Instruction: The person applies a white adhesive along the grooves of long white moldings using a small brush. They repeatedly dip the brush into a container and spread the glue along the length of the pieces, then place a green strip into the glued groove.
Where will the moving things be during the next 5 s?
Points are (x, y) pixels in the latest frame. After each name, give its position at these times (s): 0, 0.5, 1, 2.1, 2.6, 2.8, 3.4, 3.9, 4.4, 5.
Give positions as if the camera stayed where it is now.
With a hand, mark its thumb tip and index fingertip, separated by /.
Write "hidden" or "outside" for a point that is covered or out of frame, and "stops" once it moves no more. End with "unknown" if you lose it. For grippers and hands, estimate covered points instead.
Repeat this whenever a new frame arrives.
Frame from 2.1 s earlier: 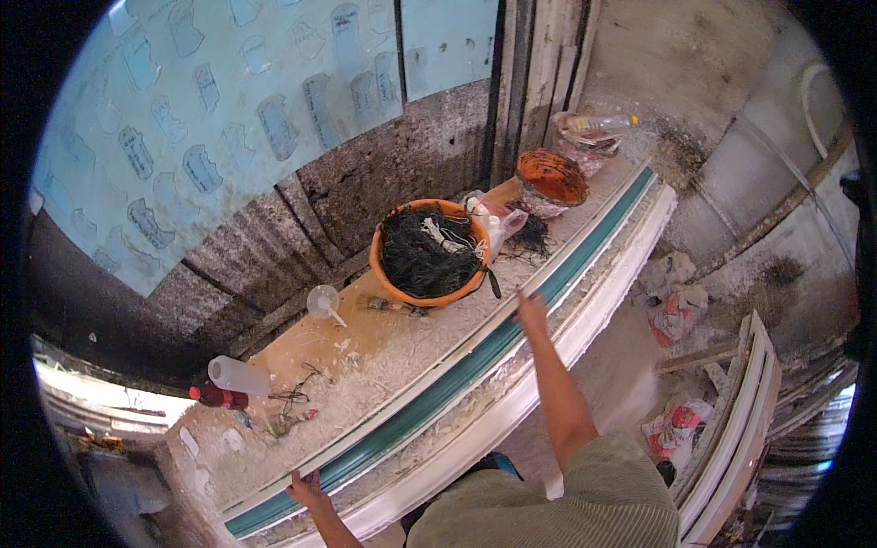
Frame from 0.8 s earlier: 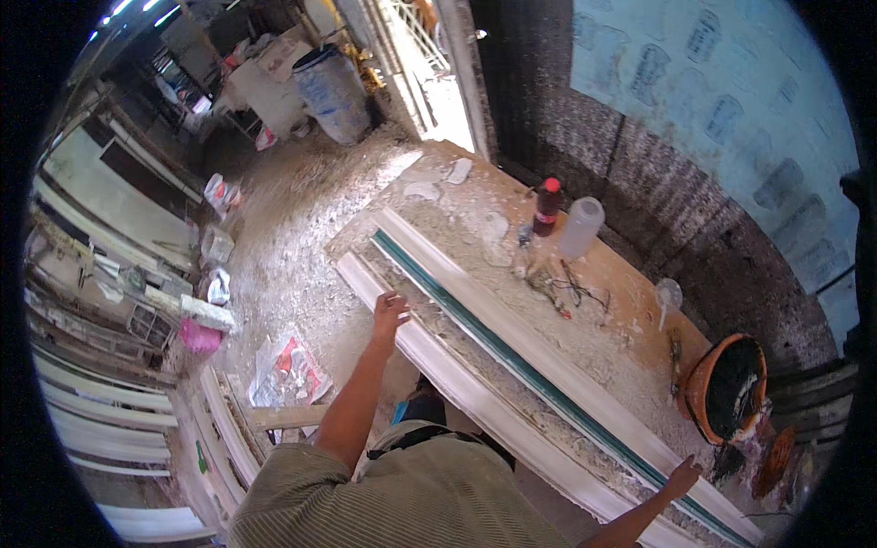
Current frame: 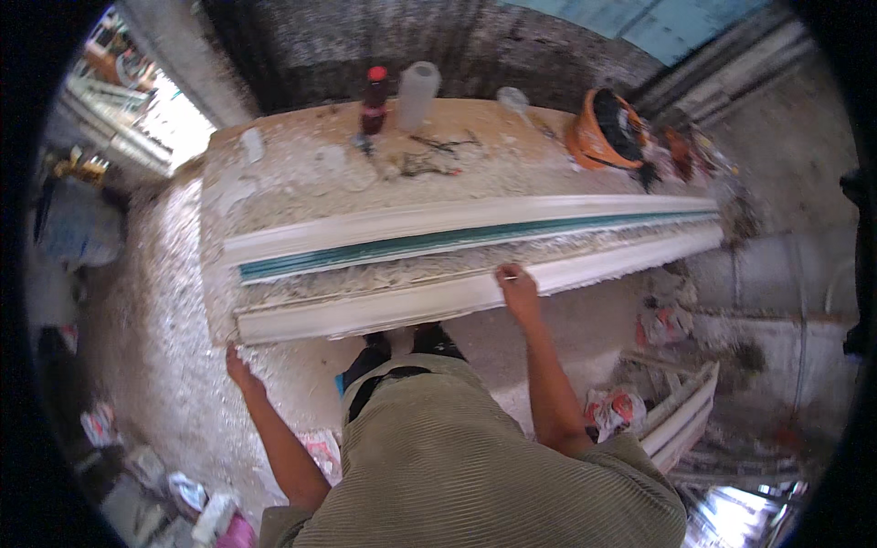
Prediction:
long white plaster molding: (480, 290) (506, 282) (500, 282) (543, 272) (551, 257) (539, 263) (502, 292) (492, 273) (533, 265) (533, 265)
long tan mold strip: hidden (505, 267) (497, 267) (530, 263) (529, 272) (515, 280) (463, 279) (467, 296) (463, 295) (516, 288)
small metal scraper: (363, 142) (363, 142) (363, 142) (363, 142) (363, 142) (363, 142) (363, 142) (363, 142) (363, 142) (374, 164)
left hand: (233, 350)/(230, 342) (217, 337)/(215, 327) (239, 328)/(248, 315) (357, 282)/(347, 283) (457, 271)/(440, 272) (452, 278)/(433, 280) (470, 291)/(458, 300) (481, 278)/(462, 289) (459, 302)/(442, 308) (429, 250)/(395, 233)
right hand: (497, 270)/(501, 268) (472, 300)/(488, 295) (482, 291)/(473, 298) (623, 242)/(618, 252) (635, 245)/(628, 253) (648, 246)/(652, 248) (666, 242)/(664, 253) (654, 231)/(653, 226) (547, 210)/(543, 207) (377, 173)/(369, 156)

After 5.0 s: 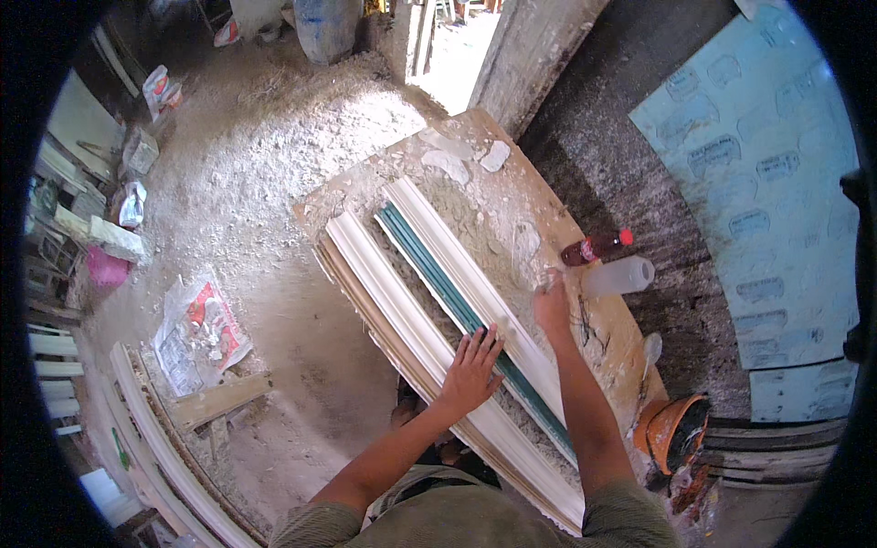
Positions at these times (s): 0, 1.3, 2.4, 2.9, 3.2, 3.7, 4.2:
small metal scraper: (544, 281) (633, 471) (663, 510) (672, 543) (668, 546) (661, 538) (637, 502)
left hand: (503, 377)/(502, 339) (511, 383)/(520, 357) outside/(560, 547) outside outside outside outside/(591, 541)
right hand: (536, 287)/(545, 271) (622, 477)/(622, 472) (658, 515)/(657, 511) (667, 543)/(668, 541) (662, 546)/(666, 542) (664, 539)/(662, 536) (639, 505)/(638, 498)

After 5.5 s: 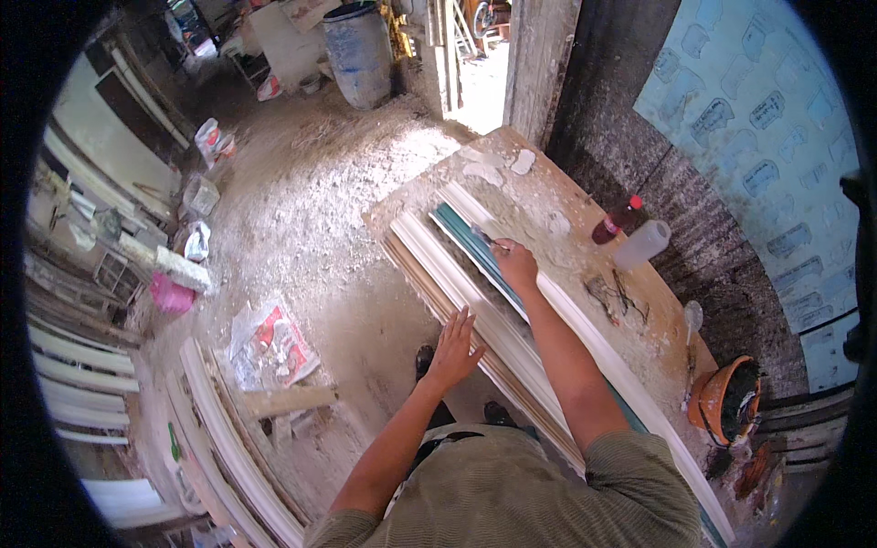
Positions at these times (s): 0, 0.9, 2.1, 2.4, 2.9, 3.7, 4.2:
small metal scraper: (484, 236) (601, 438) (665, 506) (672, 514) (690, 547) outside outside
left hand: (482, 348)/(471, 315) (444, 335)/(447, 302) (620, 482)/(643, 467) (617, 473)/(639, 455) (602, 481)/(630, 463) (634, 517)/(654, 505) outside
right hand: (494, 247)/(498, 242) (591, 447)/(596, 442) (655, 513)/(654, 513) (657, 523)/(659, 520) outside outside outside

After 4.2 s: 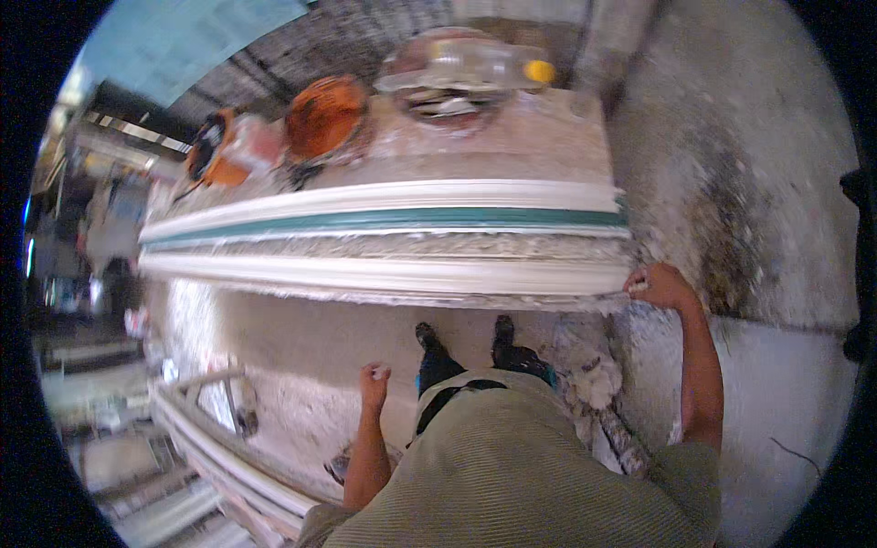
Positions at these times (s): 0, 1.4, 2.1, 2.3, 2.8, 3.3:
small metal scraper: (623, 290) (283, 273) (230, 261) (216, 253) (178, 261) (160, 257)
left hand: (388, 371)/(378, 365) (294, 281)/(291, 281) (252, 284)/(256, 286) (226, 294)/(230, 295) (189, 311)/(192, 313) (173, 306)/(175, 306)
right hand: (632, 299)/(631, 288) (291, 275)/(296, 267) (237, 260)/(238, 254) (221, 251)/(223, 248) (180, 260)/(183, 256) (162, 256)/(164, 254)

